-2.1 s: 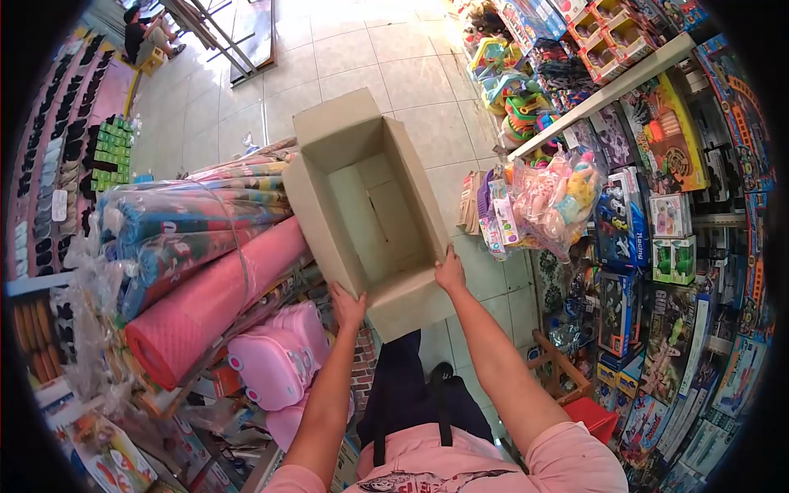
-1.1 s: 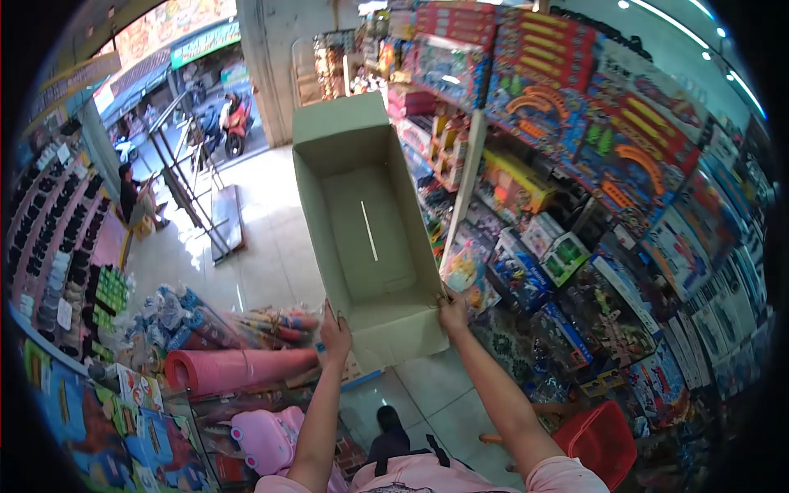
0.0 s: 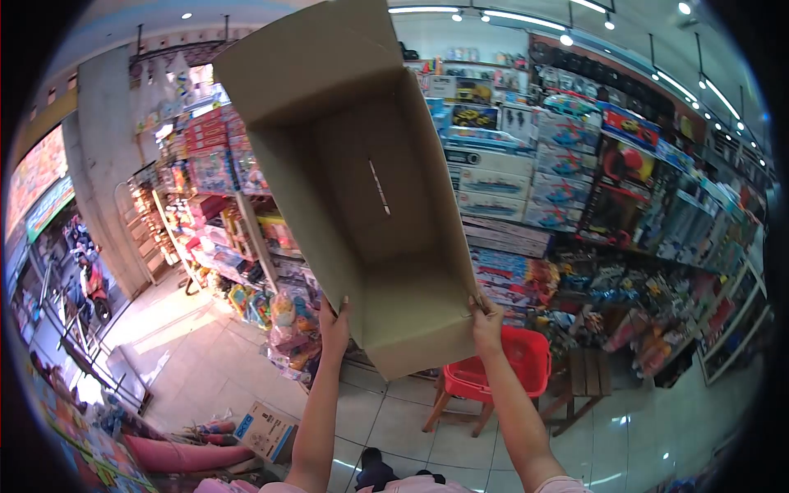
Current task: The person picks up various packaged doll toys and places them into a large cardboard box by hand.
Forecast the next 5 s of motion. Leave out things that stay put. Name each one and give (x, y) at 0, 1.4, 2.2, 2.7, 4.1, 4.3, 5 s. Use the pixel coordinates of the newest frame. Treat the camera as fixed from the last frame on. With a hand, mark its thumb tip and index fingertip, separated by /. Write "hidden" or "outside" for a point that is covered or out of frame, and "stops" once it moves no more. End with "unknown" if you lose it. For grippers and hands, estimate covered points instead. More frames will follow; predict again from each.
large open cardboard box: (364, 197) (590, 295) (637, 319) (666, 353) (636, 348) (633, 353) (623, 355)
left hand: (347, 300)/(336, 285) (524, 358)/(522, 348) (542, 363)/(528, 353) (593, 389)/(590, 372) (609, 332)/(600, 334) (609, 333)/(598, 334) (548, 490)/outside
right hand: (471, 298)/(473, 284) (676, 291)/(699, 283) (704, 315)/(702, 316) (709, 329)/(706, 330) (666, 333)/(665, 335) (664, 334)/(663, 337) outside

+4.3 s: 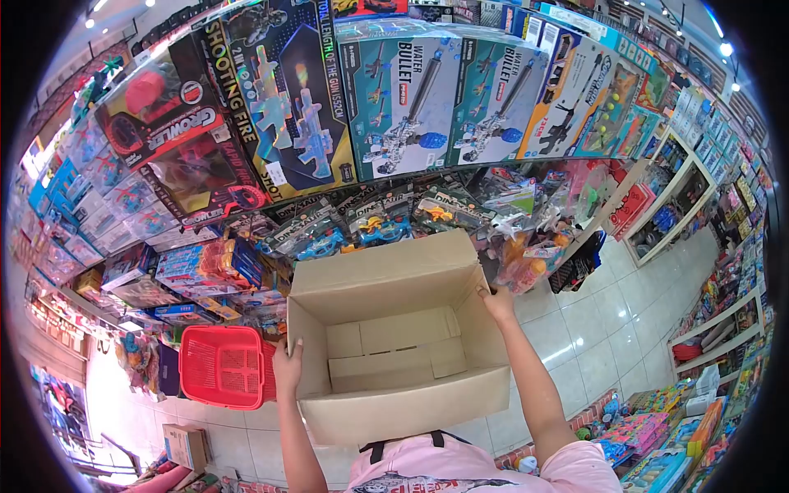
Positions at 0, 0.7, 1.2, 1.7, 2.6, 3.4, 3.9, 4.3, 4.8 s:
red plastic basket: (223, 366) (223, 366) (223, 366) (223, 366) (206, 359) (152, 413) (152, 452) (158, 455) (156, 448)
left hand: (300, 341)/(292, 338) (355, 484)/(352, 484) (333, 470)/(336, 474) (283, 477)/(289, 477) (187, 394)/(192, 394) (146, 447)/(155, 447) (158, 473)/(151, 472) (162, 477)/(164, 479) (158, 467)/(162, 469)
right hand: (480, 289)/(484, 289) (495, 476)/(497, 474) (469, 442)/(470, 443) (394, 444)/(402, 446) (244, 386)/(252, 366) (142, 372)/(138, 366) (130, 427)/(128, 421) (152, 433)/(153, 429) (145, 430)/(150, 427)

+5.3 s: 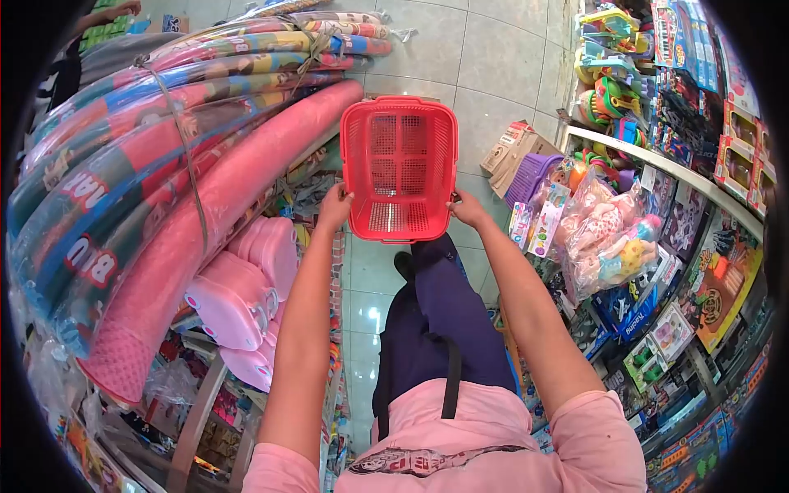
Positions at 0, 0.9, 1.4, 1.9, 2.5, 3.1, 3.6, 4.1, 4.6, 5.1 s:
purple basket of packaged dolls: (577, 222) (577, 222) (577, 222) (577, 222) (572, 233) (554, 249) (536, 266) (465, 330) (426, 412) (465, 451)
bagged doll in yellow skirt and blue top: (626, 261) (626, 261) (626, 261) (626, 261) (621, 262) (603, 280) (578, 314) (487, 398) (438, 474) outside
bagged orange-haired doll in teal dress: hidden hidden hidden (609, 215) (607, 219) (583, 228) (571, 242) (496, 288) (409, 395) (424, 453)
left hand: (352, 194)/(345, 185) (384, 338)/(379, 336) (431, 296)/(424, 295) (529, 173)/(517, 173) (539, 195)/(532, 195) (498, 228)/(497, 230) (484, 267)/(485, 264) (426, 361)/(429, 351) (437, 418)/(436, 410) (499, 449)/(494, 441)
right hand: (445, 204)/(447, 192) (497, 315)/(499, 310) (609, 269)/(607, 265) (605, 228)/(599, 227) (603, 229)/(598, 228) (603, 212)/(600, 210) (573, 214)/(562, 215) (485, 276)/(485, 266) (389, 413)/(388, 397) (416, 459)/(416, 448)

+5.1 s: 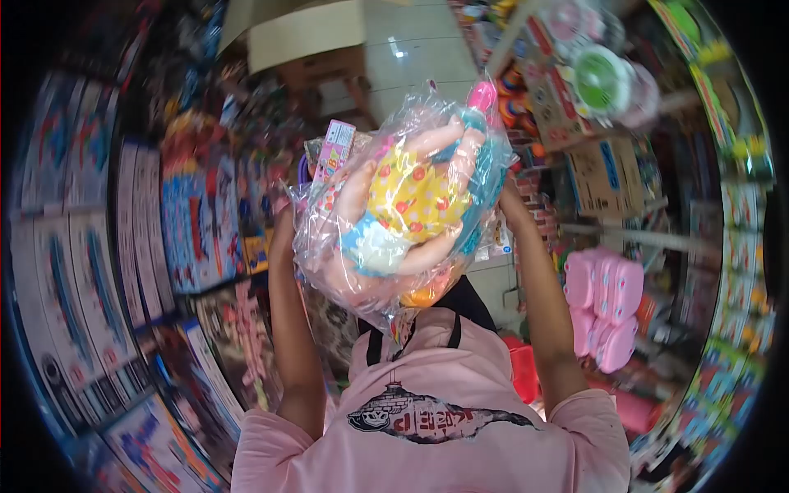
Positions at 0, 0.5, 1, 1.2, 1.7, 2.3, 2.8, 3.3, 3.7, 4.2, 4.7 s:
purple basket of packaged dolls: (397, 210) (326, 234) (304, 214) (305, 215) (317, 216) stops
bagged doll in yellow skirt and blue top: (397, 212) (309, 239) (289, 215) (289, 214) (169, 231) (169, 218) (459, 193) (539, 159) (557, 115) (490, 19) outside
bagged orange-haired doll in teal dress: (478, 197) (372, 173) (307, 145) (290, 149) (268, 168) (268, 168) (270, 182) (302, 123) (416, 36) outside outside
left hand: (305, 197)/(319, 197) (267, 280)/(278, 271) (289, 294)/(301, 283) (310, 304)/(317, 294) (283, 310)/(273, 312) (351, 275)/(335, 307) (478, 219)/(468, 233) (553, 176)/(538, 200) (559, 115)/(556, 151) (489, 15)/(482, 47) outside
right hand: (488, 174)/(481, 177) (374, 154)/(375, 159) (296, 132)/(298, 134) (278, 136)/(283, 141) (200, 170)/(162, 189) (177, 165)/(180, 167) (304, 167)/(271, 216) (304, 103)/(273, 120) (465, 15)/(394, 39) outside outside

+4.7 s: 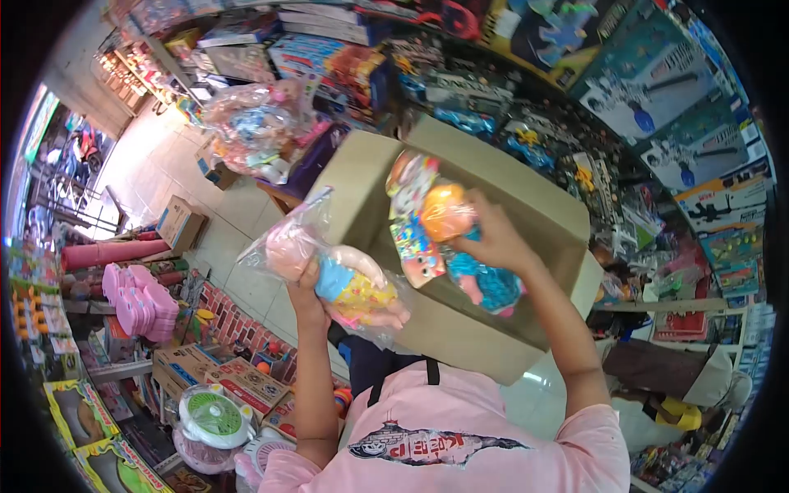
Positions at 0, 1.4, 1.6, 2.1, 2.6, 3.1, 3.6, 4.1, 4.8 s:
bagged doll in yellow skirt and blue top: (333, 277) (459, 215) (467, 242) (476, 257) (487, 252) (476, 251) stops
bagged orange-haired doll in teal dress: (466, 246) (467, 287) stops
left hand: (317, 262)/(311, 243) (471, 192)/(461, 192) (453, 229)/(427, 228) (469, 263)/(465, 233) (461, 241)/(459, 213) (328, 199)/(331, 194) (273, 314)/(271, 316) (249, 237)/(249, 240) (200, 101)/(203, 92)
right hand: (455, 245)/(461, 201) (479, 251)/(486, 222) (497, 261)/(504, 250) (503, 269)/(505, 263) (508, 261)/(519, 252) (545, 383)/(544, 382) (384, 366)/(384, 375) (385, 326)/(388, 322) (241, 120)/(247, 120)

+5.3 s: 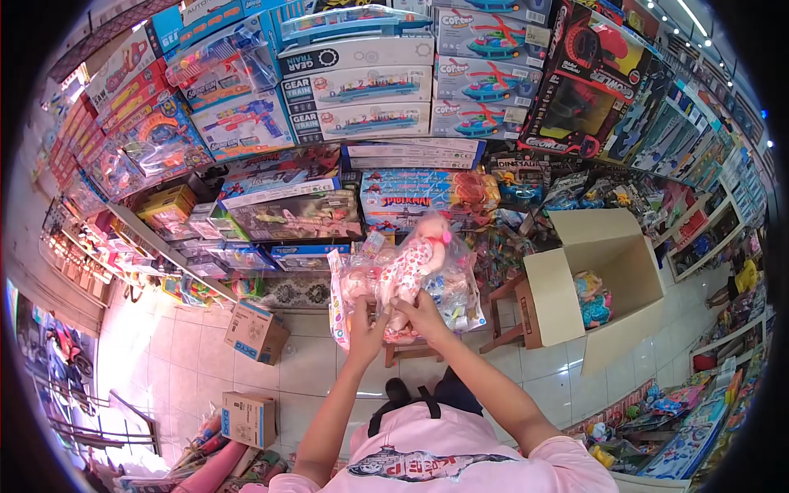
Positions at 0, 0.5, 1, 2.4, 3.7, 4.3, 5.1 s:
bagged doll in red floral dress: (413, 265) (349, 320) (327, 344) (510, 339) (492, 356) (568, 278) (555, 306)
bagged doll in blue floral dress: (416, 285) (416, 285) (386, 286) (643, 352) (571, 322) (578, 317) (587, 316)
left hand: (389, 310)/(380, 305) (330, 330)/(326, 315) (311, 350)/(303, 338) (542, 355)/(524, 334) (517, 359)/(488, 359) (607, 279)/(580, 269) (578, 296)/(579, 285)
right hand: (394, 301)/(396, 297) (384, 372)/(372, 350) (396, 310)/(397, 264) (650, 376)/(647, 362) (587, 325)/(571, 319) (592, 318)/(575, 309) (599, 300)/(586, 288)

